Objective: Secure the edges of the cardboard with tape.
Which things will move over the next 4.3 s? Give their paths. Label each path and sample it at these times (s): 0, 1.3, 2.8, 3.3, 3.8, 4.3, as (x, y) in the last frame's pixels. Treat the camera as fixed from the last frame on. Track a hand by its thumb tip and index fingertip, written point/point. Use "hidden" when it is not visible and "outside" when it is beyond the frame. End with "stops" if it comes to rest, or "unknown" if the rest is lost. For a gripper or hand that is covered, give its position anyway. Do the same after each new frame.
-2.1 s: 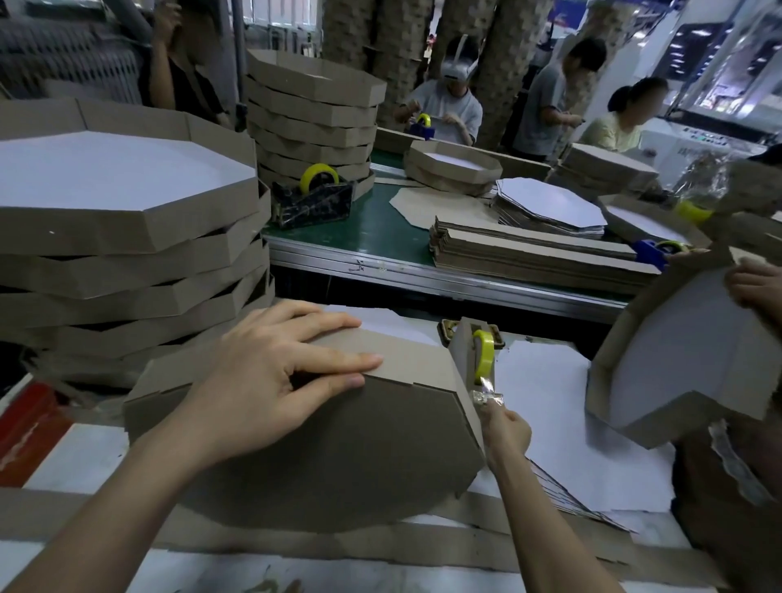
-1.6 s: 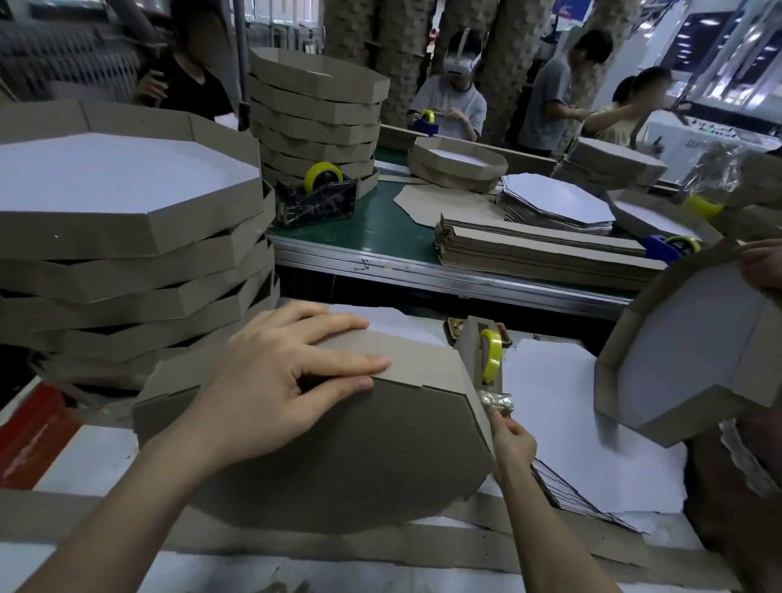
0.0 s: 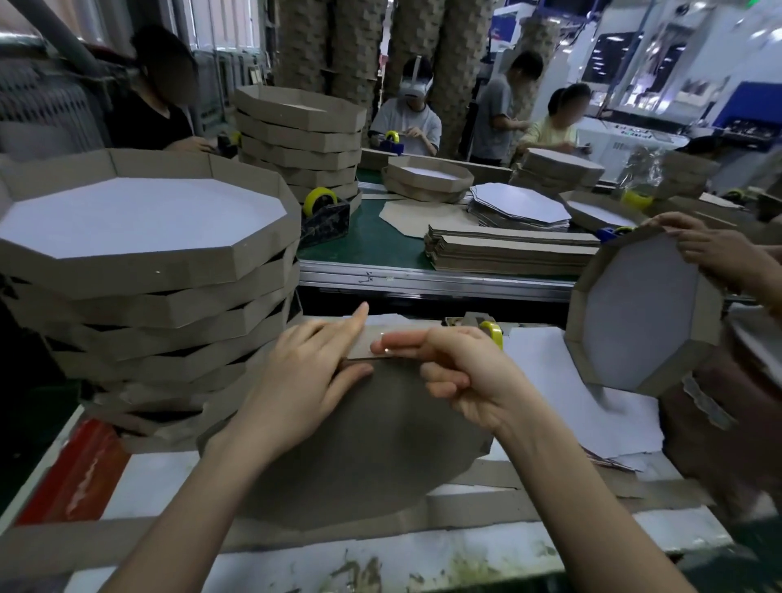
piece of clear tape: (382, 345) (391, 374) hidden hidden hidden hidden
left hand: (373, 364)/(362, 305) (366, 385)/(375, 346) (394, 372)/(392, 356) (389, 373)/(383, 335) (435, 386)/(391, 337) (427, 390)/(386, 335)
right hand: (417, 354)/(385, 348) (411, 326)/(410, 337) (407, 333)/(407, 349) (406, 326)/(408, 345) (404, 334)/(416, 349) (396, 335)/(411, 345)

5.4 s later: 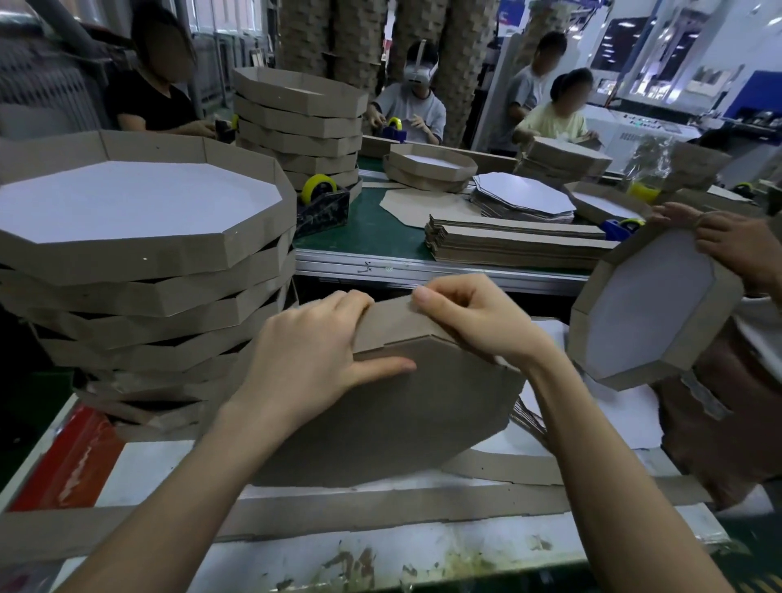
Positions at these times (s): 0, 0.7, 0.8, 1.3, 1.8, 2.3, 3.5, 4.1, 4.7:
octagonal cardboard tray: (373, 397) (365, 419) (367, 420) (371, 421) (361, 411) (359, 411) (360, 413) (366, 409) (372, 421)
left hand: (418, 361)/(371, 311) (370, 381)/(351, 313) (372, 381)/(354, 307) (388, 398)/(359, 315) (381, 387)/(364, 316) (376, 389)/(360, 300) (381, 375)/(374, 304) (428, 389)/(386, 321) (349, 404)/(321, 329)
right hand: (410, 289)/(420, 327) (365, 330)/(392, 342) (363, 327)/(392, 341) (335, 341)/(359, 341) (399, 333)/(406, 339) (392, 329)/(402, 334) (398, 327)/(407, 337) (427, 316)/(438, 352) (380, 343)/(391, 353)

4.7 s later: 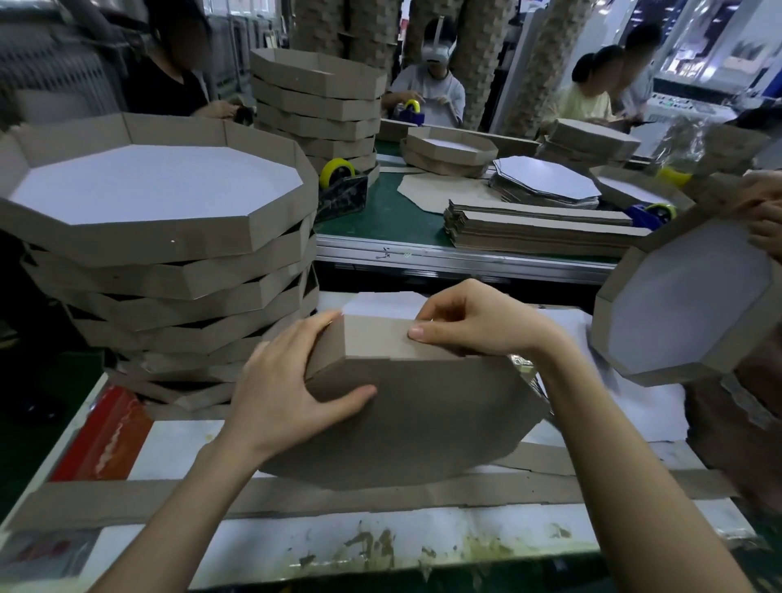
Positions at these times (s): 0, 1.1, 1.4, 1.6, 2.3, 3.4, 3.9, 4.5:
octagonal cardboard tray: (397, 406) (399, 413) (403, 414) (411, 411) (435, 380) (444, 382) (422, 398) (395, 434)
piece of clear tape: hidden hidden hidden hidden hidden hidden (487, 302) (432, 354)
left hand: (375, 389)/(346, 314) (406, 366)/(400, 315) (433, 375)/(443, 344) (441, 359)/(449, 334) (439, 326)/(447, 310) (446, 326)/(452, 308) (426, 339)/(440, 315) (416, 365)/(422, 310)
right hand: (405, 328)/(415, 338) (421, 322)/(441, 343) (432, 326)/(441, 351) (500, 284)/(492, 301) (515, 359)/(521, 363) (532, 396)/(527, 406) (481, 283)/(503, 247) (471, 360)/(444, 364)

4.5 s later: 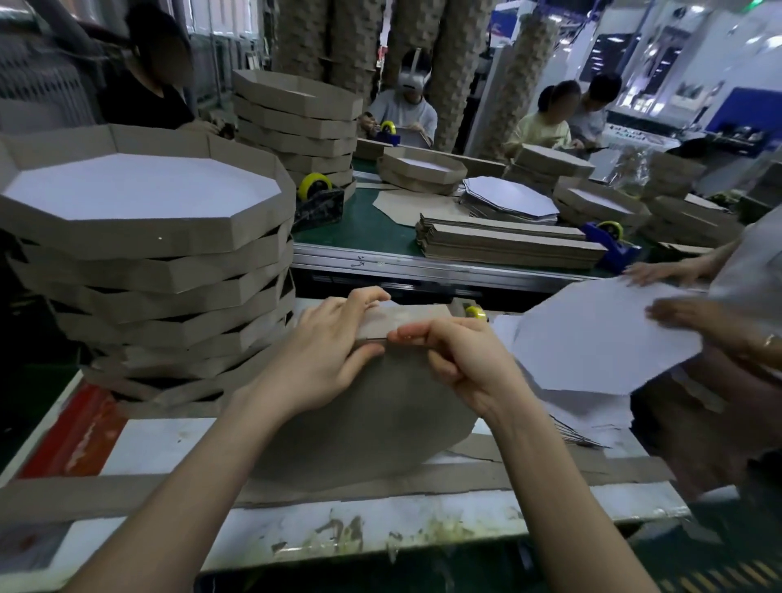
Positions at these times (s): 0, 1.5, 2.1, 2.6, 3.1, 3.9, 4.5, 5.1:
octagonal cardboard tray: (360, 406) (367, 397) (365, 394) (372, 392) (387, 401) (386, 405) (393, 404) (402, 377)
left hand: (380, 347)/(385, 299) (409, 343)/(402, 324) (406, 349)/(394, 324) (452, 355)/(412, 312) (365, 373)/(336, 324) (385, 356)/(367, 309) (411, 347)/(423, 327) (413, 328)/(422, 310)
right hand: (427, 342)/(402, 342) (432, 294)/(455, 319) (432, 296)/(455, 326) (443, 299)/(463, 338) (427, 306)/(430, 313) (412, 323)/(420, 328) (455, 294)/(446, 319) (481, 362)/(487, 366)

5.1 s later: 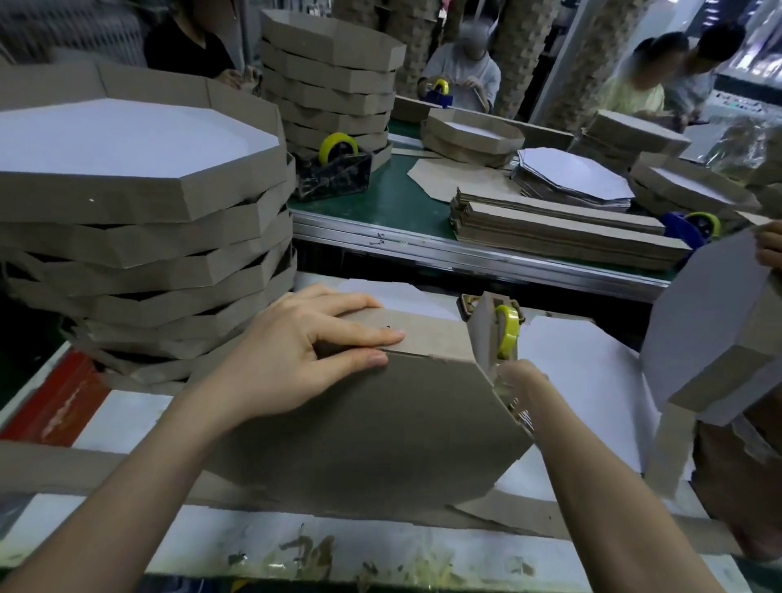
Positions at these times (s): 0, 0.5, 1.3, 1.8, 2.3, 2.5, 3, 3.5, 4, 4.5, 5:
octagonal cardboard tray: (360, 418) (369, 399) (370, 401) (358, 433) (331, 455) (330, 453) (322, 450) (333, 446) (343, 438) (334, 446) (350, 431)
piece of clear tape: hidden hidden hidden (461, 286) (408, 354) (404, 377) (394, 379) hidden hidden hidden hidden
left hand: (385, 351)/(405, 325) (397, 335)/(414, 310) (396, 334)/(412, 314) (384, 352)/(403, 326) (378, 357)/(394, 279) (376, 359)/(409, 326) (376, 363)/(407, 327) (430, 360)/(395, 360) (408, 399)/(391, 335) (448, 432)/(430, 334) (347, 409)/(324, 306)
right hand: (502, 374)/(510, 378) (510, 361)/(508, 369) (488, 399)/(483, 399) (469, 286)/(451, 276) (432, 375)/(409, 351) (428, 392)/(401, 365) (416, 423)/(399, 412) (508, 341)/(475, 351) (472, 324)/(452, 352) (454, 349)/(436, 394) (441, 326)/(441, 332)

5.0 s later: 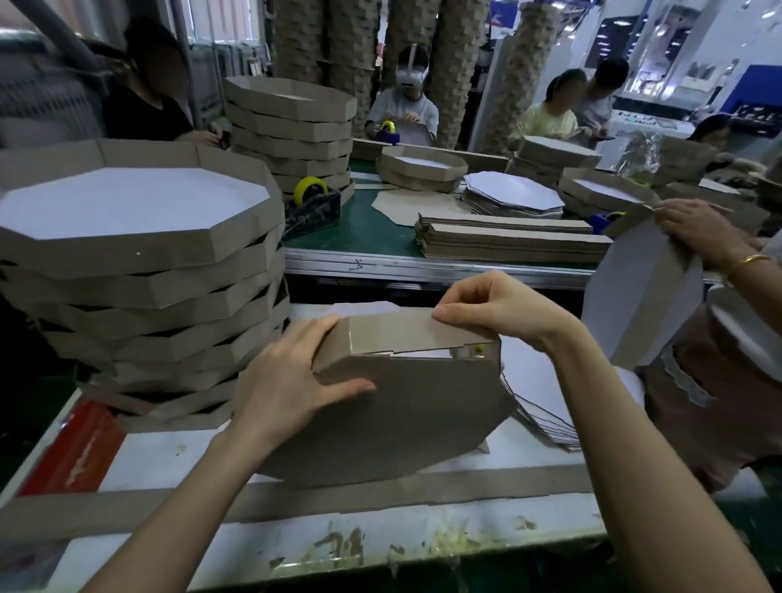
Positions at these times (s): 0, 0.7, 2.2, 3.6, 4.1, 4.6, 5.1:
octagonal cardboard tray: (379, 401) (361, 405) (389, 368) (380, 369) (362, 395) (355, 408) (356, 403)
piece of clear tape: hidden hidden hidden (431, 279) (390, 307) (398, 345) (397, 340)
left hand: (376, 382)/(341, 314) (370, 371)/(345, 318) (413, 319)/(419, 298) (389, 313)/(399, 297) (373, 329)/(369, 258) (373, 336)/(394, 308) (374, 332)/(393, 306)
right hand: (436, 309)/(433, 319) (395, 324)/(400, 331) (485, 358)/(484, 363) (441, 279)/(439, 266) (416, 313)/(401, 307) (423, 362)/(409, 355) (422, 336)/(425, 320)

